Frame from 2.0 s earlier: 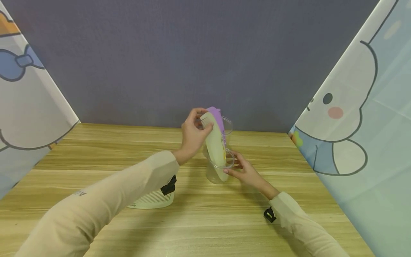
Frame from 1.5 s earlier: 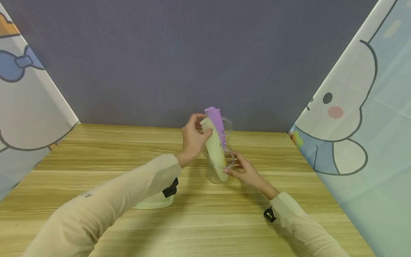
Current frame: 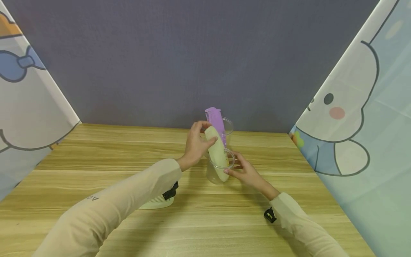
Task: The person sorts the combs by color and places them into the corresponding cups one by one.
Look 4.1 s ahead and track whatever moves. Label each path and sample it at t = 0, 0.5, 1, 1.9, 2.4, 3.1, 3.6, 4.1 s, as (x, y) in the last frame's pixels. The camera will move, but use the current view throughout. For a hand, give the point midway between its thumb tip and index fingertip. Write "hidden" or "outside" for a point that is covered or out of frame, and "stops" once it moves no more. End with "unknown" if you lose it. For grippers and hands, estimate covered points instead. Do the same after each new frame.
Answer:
left hand: (213, 132) (211, 131) (202, 137) (182, 167) (170, 185) (162, 200) stops

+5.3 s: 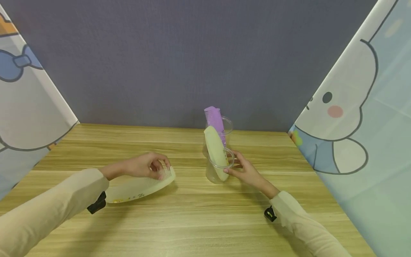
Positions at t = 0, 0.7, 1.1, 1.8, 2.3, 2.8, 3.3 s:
pale green comb: (141, 187) (152, 173) (164, 165) (183, 150) (191, 137) (202, 127) (212, 129)
left hand: (163, 177) (170, 156) (176, 145) (183, 128) (186, 114) (194, 101) (201, 100)

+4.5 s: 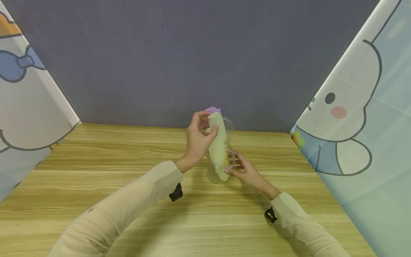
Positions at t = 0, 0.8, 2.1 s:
pale green comb: (218, 143) (218, 147) (219, 152)
left hand: (213, 120) (212, 124) (211, 133)

